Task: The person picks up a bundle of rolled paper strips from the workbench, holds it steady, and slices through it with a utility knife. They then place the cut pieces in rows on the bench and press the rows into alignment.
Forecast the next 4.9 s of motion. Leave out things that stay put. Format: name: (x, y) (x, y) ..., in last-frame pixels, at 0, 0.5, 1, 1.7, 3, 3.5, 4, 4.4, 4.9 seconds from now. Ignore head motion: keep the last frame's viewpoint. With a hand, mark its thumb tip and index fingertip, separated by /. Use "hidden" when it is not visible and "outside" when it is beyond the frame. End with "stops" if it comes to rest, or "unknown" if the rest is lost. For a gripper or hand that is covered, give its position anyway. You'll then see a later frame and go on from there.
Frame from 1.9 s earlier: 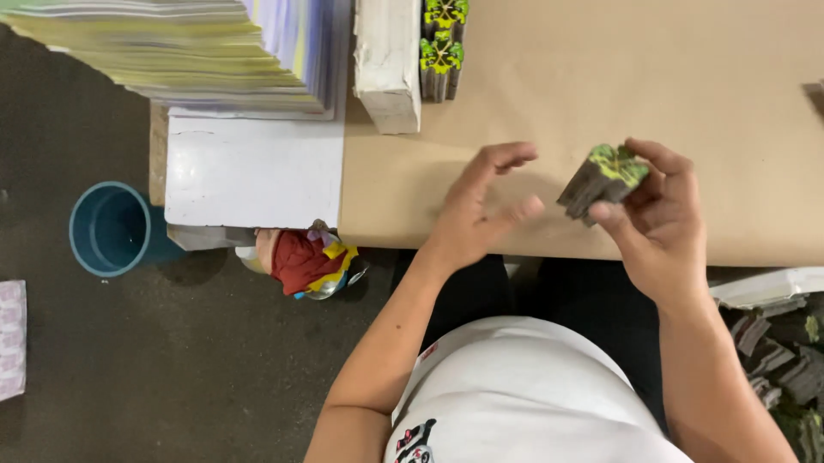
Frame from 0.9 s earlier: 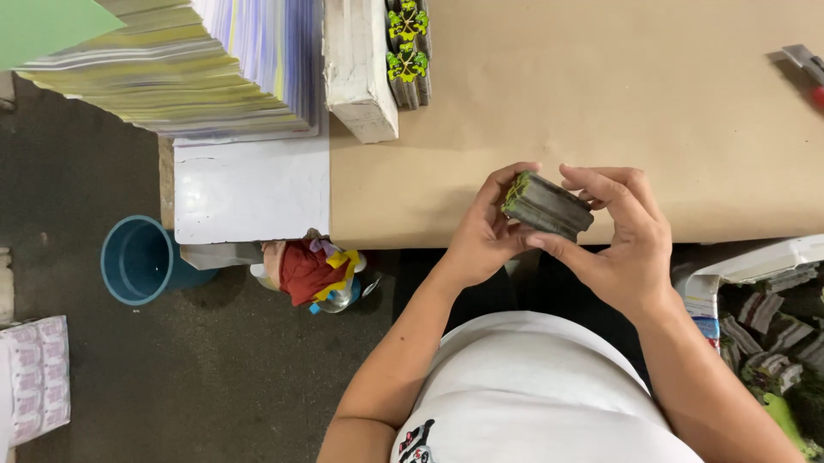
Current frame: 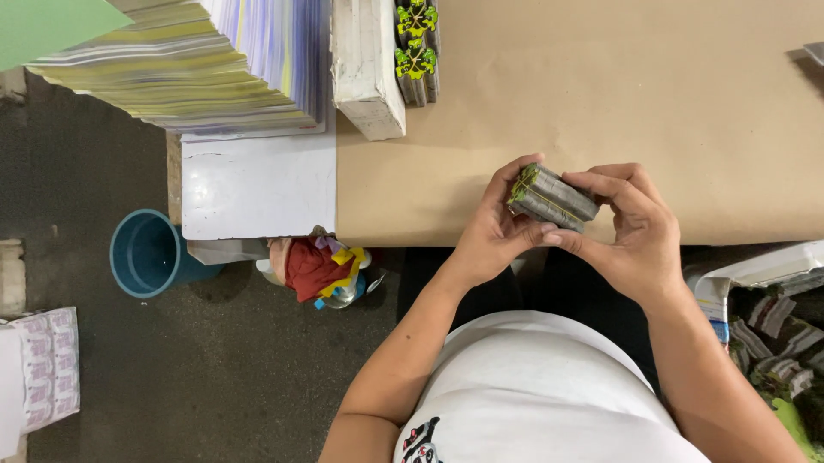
banded bundle of grey paper cutouts with green printed ends: (552, 199) (538, 209) (525, 210) (510, 221) (513, 223) (508, 218) (512, 188) stops
red and black utility knife: (816, 54) (816, 54) (816, 54) hidden hidden hidden outside (632, 176) (601, 169)
left hand: (551, 232)/(536, 159) (522, 211)/(530, 170) (475, 211)/(532, 168) (432, 196)/(530, 191) (437, 176)/(534, 204) (440, 177)/(534, 192) (483, 163)/(522, 161) (489, 160)/(535, 168) (484, 160)/(530, 172)
right hand: (551, 236)/(570, 178) (532, 251)/(560, 171) (510, 246)/(549, 172) (550, 202)/(547, 193) (550, 207)/(562, 195) (580, 184)/(583, 166) (777, 120)/(798, 91) (610, 205)/(608, 174) (576, 184)/(609, 173)

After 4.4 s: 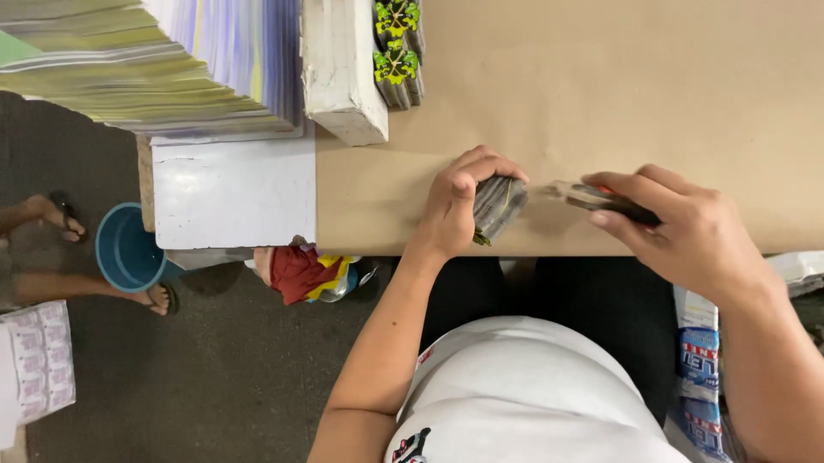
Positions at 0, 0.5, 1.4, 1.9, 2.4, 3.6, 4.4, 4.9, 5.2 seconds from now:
red and black utility knife: (613, 203) (580, 197) (583, 189) (580, 198) (584, 197) (590, 193) (588, 201) (584, 197) (594, 194)
right hand: (598, 216)/(596, 184) (561, 196)/(595, 185) (565, 181)/(605, 176) (561, 189)/(603, 189) (567, 185)/(609, 187) (569, 176)/(612, 180) (568, 197)/(616, 188) (567, 189)/(613, 182) (569, 183)/(616, 180)

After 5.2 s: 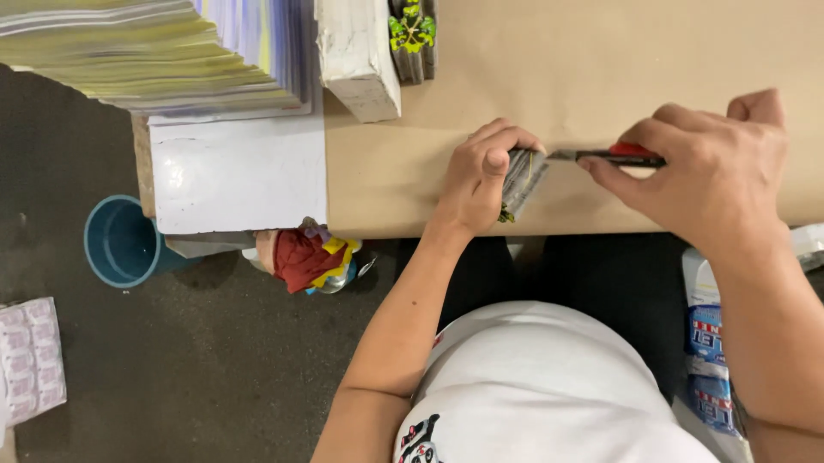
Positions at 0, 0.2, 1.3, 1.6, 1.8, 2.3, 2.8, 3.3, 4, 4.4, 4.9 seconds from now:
banded bundle of grey paper cutouts with green printed ends: (523, 181) (522, 180) (516, 183) (516, 181) (518, 184) (519, 180) (521, 181) (516, 180) (502, 196) (522, 181) (504, 183)
red and black utility knife: (631, 156) (629, 155) (618, 165) (616, 166) (620, 167) (621, 166) (631, 162) (643, 149) (636, 207) (612, 201) (600, 232)
left hand: (500, 152)/(538, 152) (499, 152)/(536, 155) (490, 146)/(528, 151) (488, 148)/(527, 151) (491, 147)/(529, 151) (488, 148)/(531, 151) (490, 145)/(532, 151) (481, 149)/(532, 126) (468, 219)/(513, 154) (555, 227)/(521, 160) (531, 203)/(500, 176)
right hand: (590, 158)/(638, 154) (589, 153)/(637, 154) (582, 167)/(630, 165) (582, 169)/(629, 167) (583, 164)/(634, 165) (584, 169)/(631, 167) (592, 161)/(638, 163) (601, 147)/(644, 148) (607, 205)/(615, 180) (598, 206)/(591, 171) (579, 235)/(581, 203)

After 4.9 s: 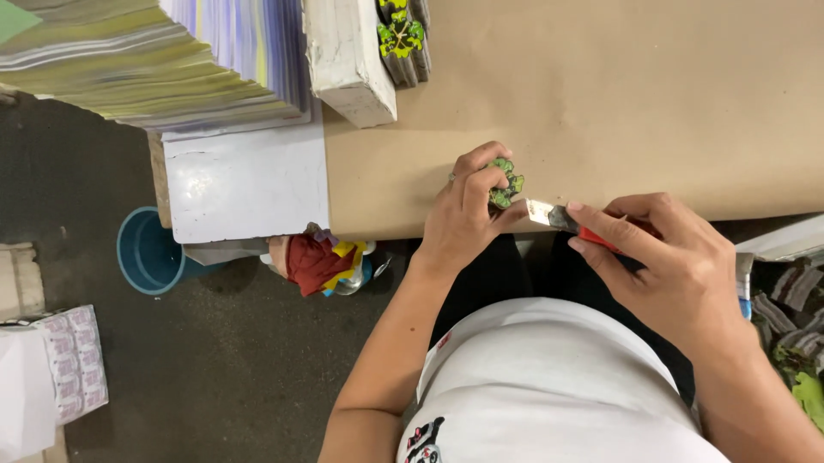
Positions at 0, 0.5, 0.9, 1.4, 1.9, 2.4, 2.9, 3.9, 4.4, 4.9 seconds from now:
red and black utility knife: (600, 237) (610, 221) (623, 212) (613, 208) (613, 205) (612, 207) (607, 215) (594, 214) (599, 206) (609, 214)
left hand: (532, 205)/(499, 179) (534, 201)/(497, 178) (526, 203)/(498, 180) (530, 203)/(496, 179) (532, 201)/(496, 179) (531, 200)/(494, 177) (525, 201)/(497, 177) (521, 202)/(498, 178) (523, 202)/(498, 181) (531, 224)/(502, 180)
right hand: (579, 239)/(579, 207) (565, 221)/(561, 207) (585, 207)/(571, 208) (579, 205)/(562, 207) (579, 206)/(560, 201) (579, 212)/(562, 203) (576, 225)/(565, 208) (569, 225)/(565, 201) (571, 223)/(556, 204) (586, 220)/(584, 193)

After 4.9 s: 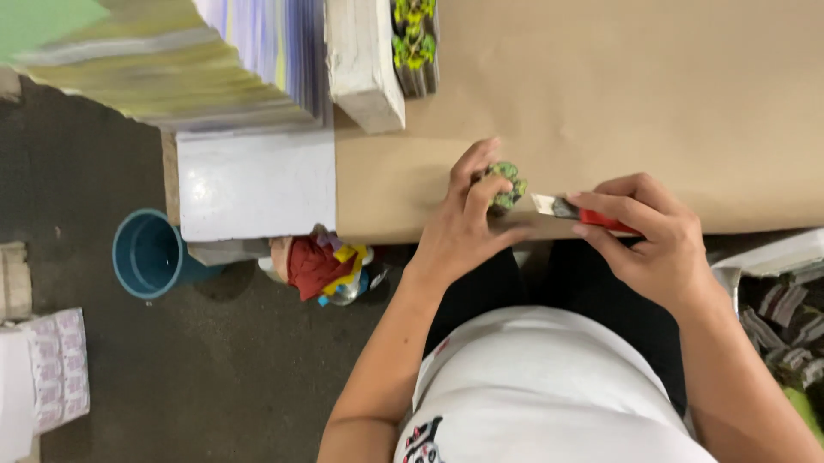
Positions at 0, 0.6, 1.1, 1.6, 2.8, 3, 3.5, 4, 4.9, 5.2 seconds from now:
banded bundle of grey paper cutouts with green printed ends: (505, 188) (506, 173) (524, 197) (523, 200) (521, 194) (521, 193) (515, 191) (513, 192) (495, 196) (489, 200)
red and black utility knife: (600, 217) (631, 201) (629, 199) (609, 193) (624, 187) (597, 194) (602, 183) (590, 194) (594, 215) (589, 218)
left hand: (526, 228)/(500, 185) (482, 154)/(522, 129) (485, 131)/(552, 174) (482, 129)/(539, 176) (467, 115)/(536, 166) (467, 117)/(535, 168) (462, 115)/(530, 166) (453, 115)/(529, 164) (434, 118)/(517, 165) (429, 119)/(512, 162)
right hand: (579, 224)/(576, 197) (619, 200)/(617, 179) (644, 187)/(629, 184) (598, 193)/(607, 191) (606, 182)/(600, 184) (607, 184)/(602, 190) (607, 176)/(610, 180) (599, 187)/(597, 188) (571, 207)/(580, 205) (567, 209)/(577, 208)

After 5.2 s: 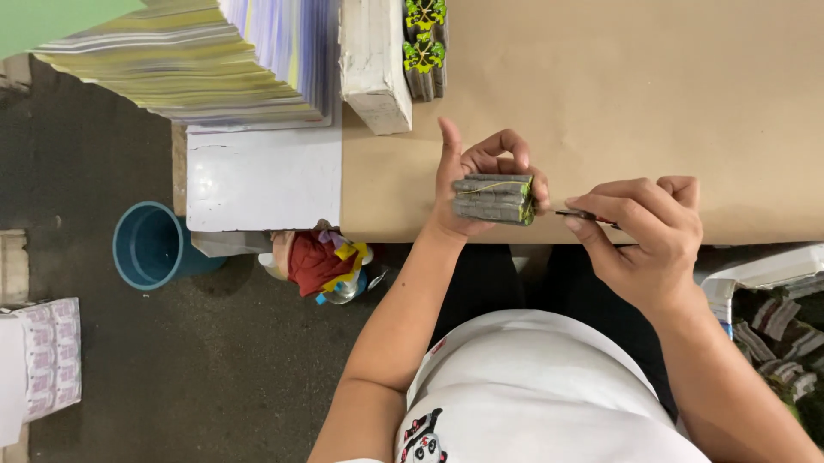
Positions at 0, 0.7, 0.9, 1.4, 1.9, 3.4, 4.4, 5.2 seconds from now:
banded bundle of grey paper cutouts with green printed ends: (493, 198) (492, 197) (493, 194) (494, 195) (504, 196) (557, 295) (526, 226) (529, 193)
red and black utility knife: (592, 217) (575, 199) (565, 191) (558, 193) (609, 198) (683, 134) stops
left hand: (437, 118)/(517, 162) (438, 114)/(512, 155) (439, 114)/(511, 157) (439, 114)/(511, 158) (443, 119)/(521, 162) (453, 228)/(588, 279) (470, 152)/(545, 163) (476, 168)/(526, 137)
right hand: (570, 210)/(580, 208) (553, 200)/(577, 194) (552, 184)/(576, 187) (557, 186)/(580, 193) (593, 197)/(612, 197) (658, 182)/(660, 182) (575, 228)/(583, 215) (554, 243)/(582, 158)

